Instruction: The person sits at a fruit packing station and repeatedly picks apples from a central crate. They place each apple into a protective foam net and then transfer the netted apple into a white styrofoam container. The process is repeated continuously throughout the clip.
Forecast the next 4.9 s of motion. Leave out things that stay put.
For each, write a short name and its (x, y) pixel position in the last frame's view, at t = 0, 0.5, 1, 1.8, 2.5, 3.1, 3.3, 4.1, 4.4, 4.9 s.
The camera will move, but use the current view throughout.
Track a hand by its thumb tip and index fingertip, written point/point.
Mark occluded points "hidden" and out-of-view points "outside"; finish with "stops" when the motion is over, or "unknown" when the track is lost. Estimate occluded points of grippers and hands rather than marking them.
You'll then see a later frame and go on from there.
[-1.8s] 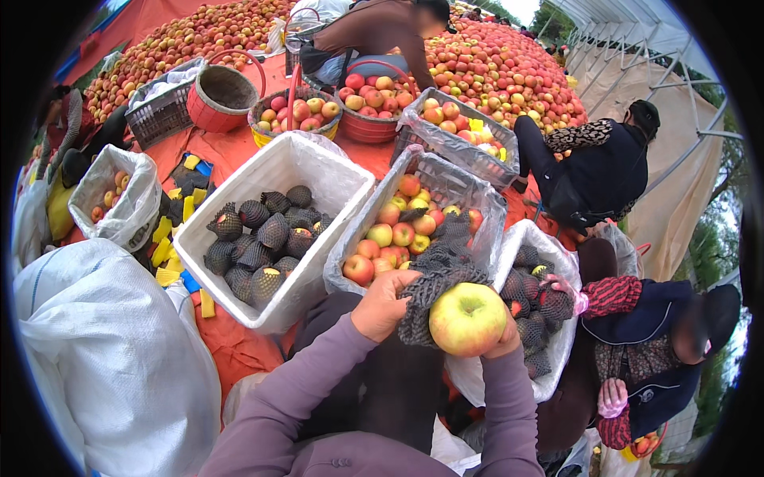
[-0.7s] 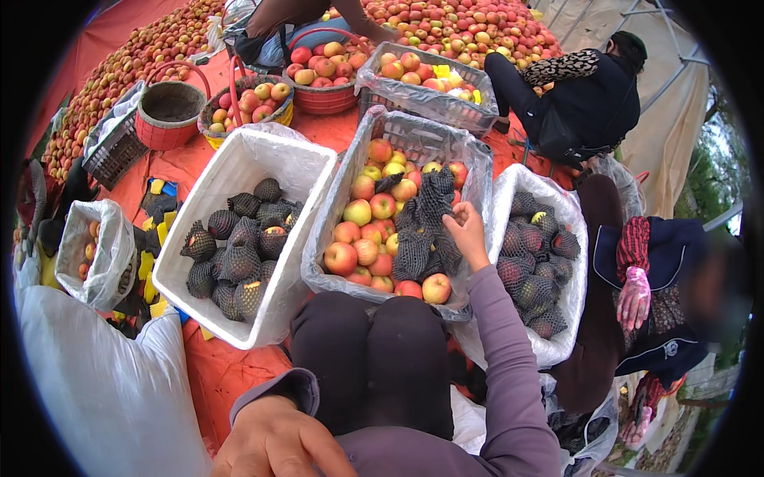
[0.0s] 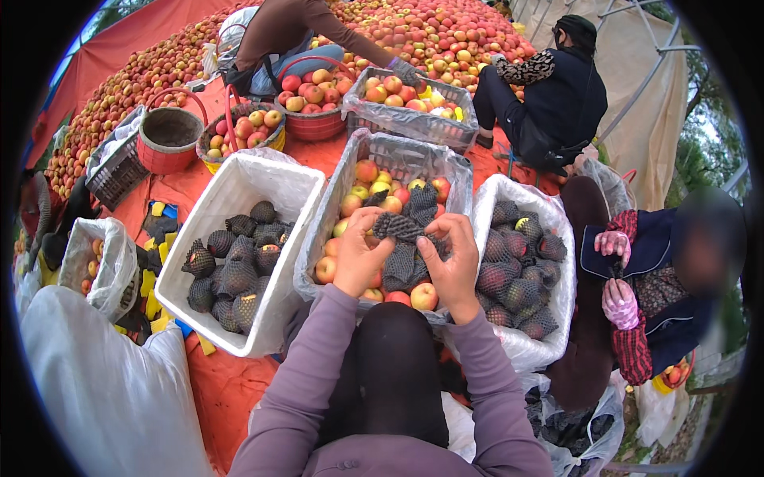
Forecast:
black foam net: (402, 227) (372, 231) (357, 230) (372, 253) (394, 228) (351, 241) (365, 235) (268, 214) stops
red-yellow apple: hidden hidden hidden hidden (378, 234) (391, 264) (392, 242) hidden hidden hidden
black foam net: hidden hidden hidden hidden hidden hidden hidden (380, 281) (382, 280) (387, 254)
left hand: (390, 237)/(393, 218) (382, 234)/(378, 220) (355, 233)/(358, 216) (372, 235)/(361, 212) (348, 218)/(347, 209) (354, 259)/(367, 226) (334, 253)/(322, 268) (270, 219)/(277, 220) (345, 208)/(345, 195) (355, 219)/(356, 214)
right hand: (416, 243)/(428, 233) (382, 245)/(382, 237) (387, 251)/(382, 242) (355, 280)/(350, 263) (374, 243)/(384, 221) (424, 249)/(387, 224) (386, 247)/(393, 214) (380, 279)/(383, 271) (378, 275)/(386, 268) (383, 268)/(388, 261)

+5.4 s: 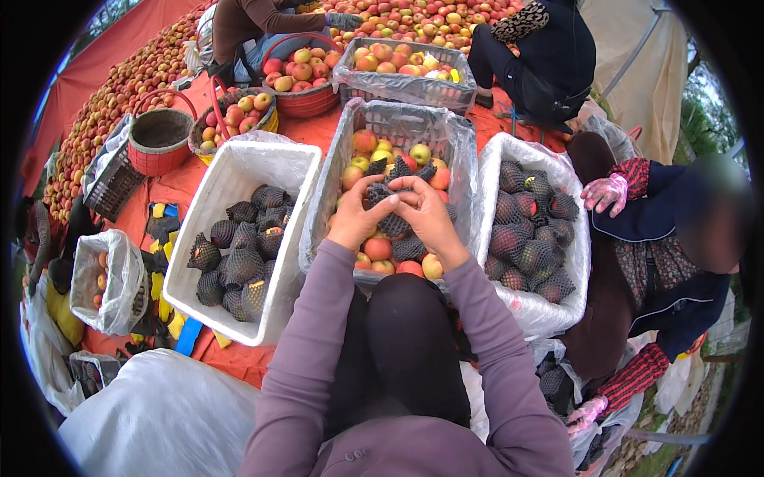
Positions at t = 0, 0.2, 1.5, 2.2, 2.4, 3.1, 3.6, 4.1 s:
black foam net: (387, 209) (391, 211) (389, 171) (343, 231) (348, 230) (399, 166) (379, 182) (361, 213)
large red-yellow apple: hidden hidden hidden (336, 253) (340, 252) (361, 193) (400, 210) (402, 212)
left hand: (391, 195)/(383, 179) (392, 194)/(383, 182) (383, 207)/(383, 192) (420, 224)/(418, 214) (423, 228)/(422, 217) (369, 185)/(355, 173) (358, 196)/(379, 188) (348, 221)/(372, 194)
right hand: (393, 202)/(392, 188) (396, 197)/(396, 193) (406, 177)/(402, 175) (378, 255)/(377, 237) (375, 255)/(375, 234) (365, 217)/(383, 176) (427, 224)/(394, 178) (447, 207)/(388, 183)

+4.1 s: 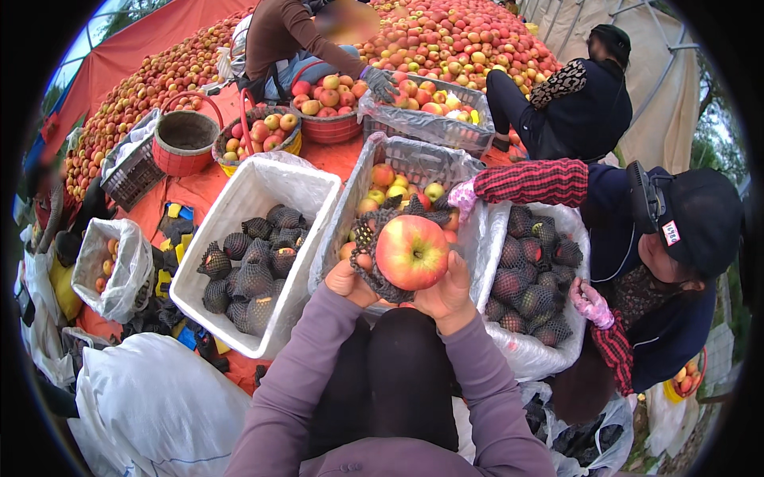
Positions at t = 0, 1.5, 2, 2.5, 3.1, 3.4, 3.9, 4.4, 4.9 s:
black foam net: hidden (391, 211) (412, 211) (403, 216) (393, 211) (403, 209) (442, 188) (421, 201) (425, 189)
yellow-pink apple: hidden hidden hidden hidden hidden hidden (440, 204) (411, 218) (408, 196)
left hand: (361, 254)/(386, 230) (398, 214)/(391, 199) (410, 222)/(408, 214) (401, 225)/(398, 211) (383, 221)/(380, 209) (397, 230)/(396, 213) (456, 257)/(460, 247) (444, 249)/(446, 241) (407, 206)/(373, 190)
right hand: (454, 251)/(402, 222) (393, 226)/(407, 212) (414, 235)/(415, 229) (411, 233)/(421, 227) (410, 240)/(402, 227) (424, 214)/(423, 216) (430, 198)/(439, 191) (402, 218)/(410, 212) (420, 205)/(434, 189)

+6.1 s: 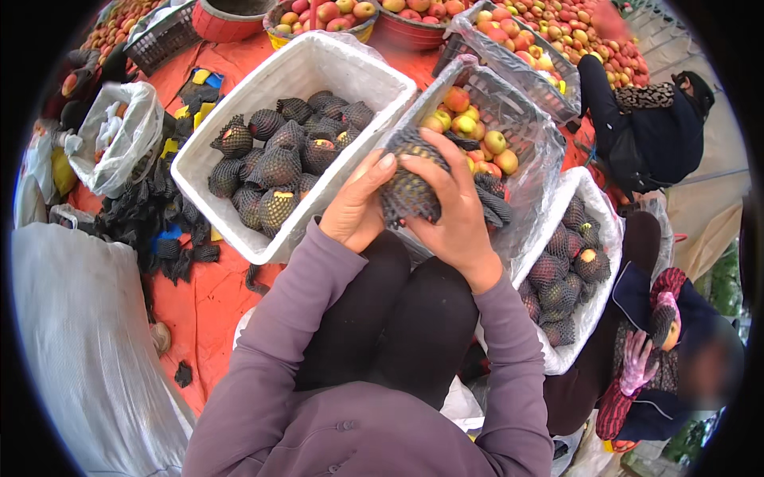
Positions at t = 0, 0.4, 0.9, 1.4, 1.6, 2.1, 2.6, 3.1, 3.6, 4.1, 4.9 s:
black foam net: (413, 179) (237, 149) (269, 141) (269, 141) (269, 141) (269, 141) (269, 141) (269, 141) (269, 141) (269, 141) hidden
yellow-pink apple: (413, 182) (238, 151) hidden hidden hidden hidden hidden hidden hidden hidden hidden
black foam net: hidden (485, 184) (500, 168) (537, 171) (533, 159) (521, 144) (506, 152) (541, 147) (489, 200) (475, 200) (476, 206)
left hand: (379, 155)/(391, 144) (220, 138)/(215, 143) (485, 146)/(483, 147) (521, 172)/(506, 165) (505, 161)/(480, 149) (512, 161)/(487, 148) (489, 148)/(483, 143) (512, 187)/(516, 173) (510, 166)/(500, 171) (499, 167)/(492, 173) (494, 179)/(490, 187)
right hand: (423, 199)/(447, 145) (484, 186)/(487, 178) (499, 186)/(510, 167) (526, 192)/(533, 156) (532, 169)/(547, 148) (488, 165)/(497, 155) (526, 169)/(530, 158) (552, 157)/(541, 137) (467, 227)/(469, 225) (459, 214)/(461, 209) (448, 219)/(460, 214)

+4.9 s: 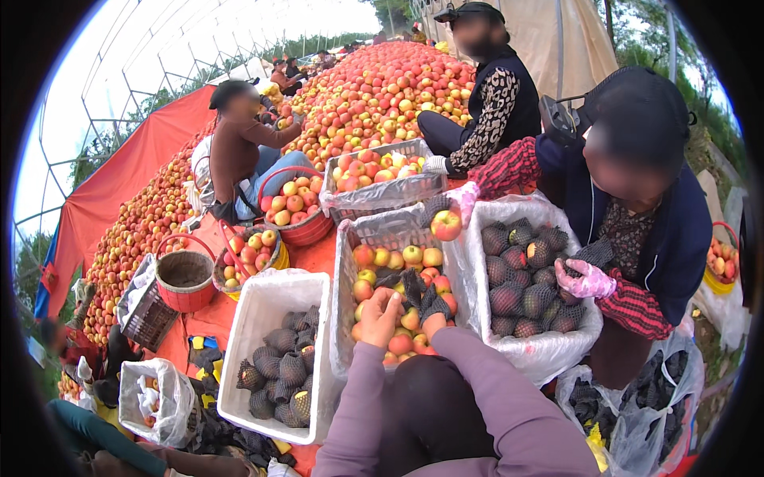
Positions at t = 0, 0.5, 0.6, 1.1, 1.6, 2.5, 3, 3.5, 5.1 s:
black foam net: (434, 308) (409, 276) (414, 270) (409, 278) (402, 281) (354, 318) (307, 338) (274, 316) (274, 316)
red apple: hidden (388, 297) (375, 291) (377, 291) (372, 296) (370, 324) (312, 338) hidden hidden
black foam net: hidden hidden hidden hidden hidden hidden (366, 314) (423, 294) (372, 291)
left hand: (397, 294)/(400, 300) (387, 290)/(380, 275) (372, 289)/(367, 269) (371, 290)/(362, 271) (365, 290)/(360, 275) (344, 334)/(339, 334) (291, 336)/(304, 326) (349, 269)/(351, 265) (430, 277)/(414, 257)
right hand: (428, 331)/(433, 320) (390, 314)/(395, 276) (385, 311)/(394, 269) (368, 312)/(385, 275) (364, 320)/(379, 281) (385, 323)/(368, 297) (373, 332)/(367, 285) (439, 302)/(433, 295) (370, 315)/(368, 292)

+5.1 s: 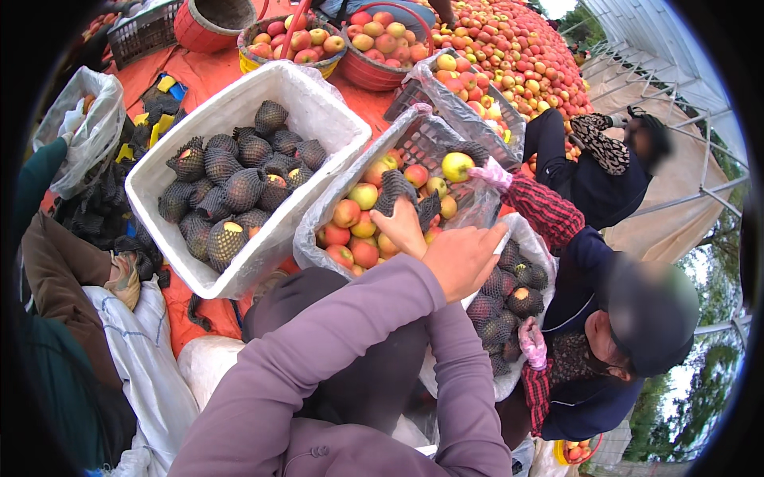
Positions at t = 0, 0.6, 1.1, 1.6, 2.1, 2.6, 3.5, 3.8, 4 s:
black foam net: (396, 191) (457, 208) (425, 227) (365, 228) (283, 212) hidden hidden hidden hidden
red and yellow apple: hidden (439, 208) (394, 229) (367, 261) (279, 212) hidden hidden hidden hidden
black foam net: hidden hidden hidden (427, 218) (427, 218) (391, 204) (436, 214) (430, 220) (420, 210)
left hand: (493, 257)/(503, 229) (454, 214)/(446, 178) (344, 192)/(355, 181) (327, 241)/(322, 219) (269, 190)/(278, 172) (385, 179)/(379, 148) (419, 220)/(426, 193) (419, 208)/(421, 200) (380, 173)/(377, 164)
right hand: (373, 209)/(391, 187) (415, 213)/(432, 197) (412, 272)/(417, 212) (406, 273)/(367, 221) (339, 255)/(359, 190) (405, 213)/(404, 196) (437, 220)/(447, 208) (432, 218)/(439, 205) (429, 229)/(428, 214)

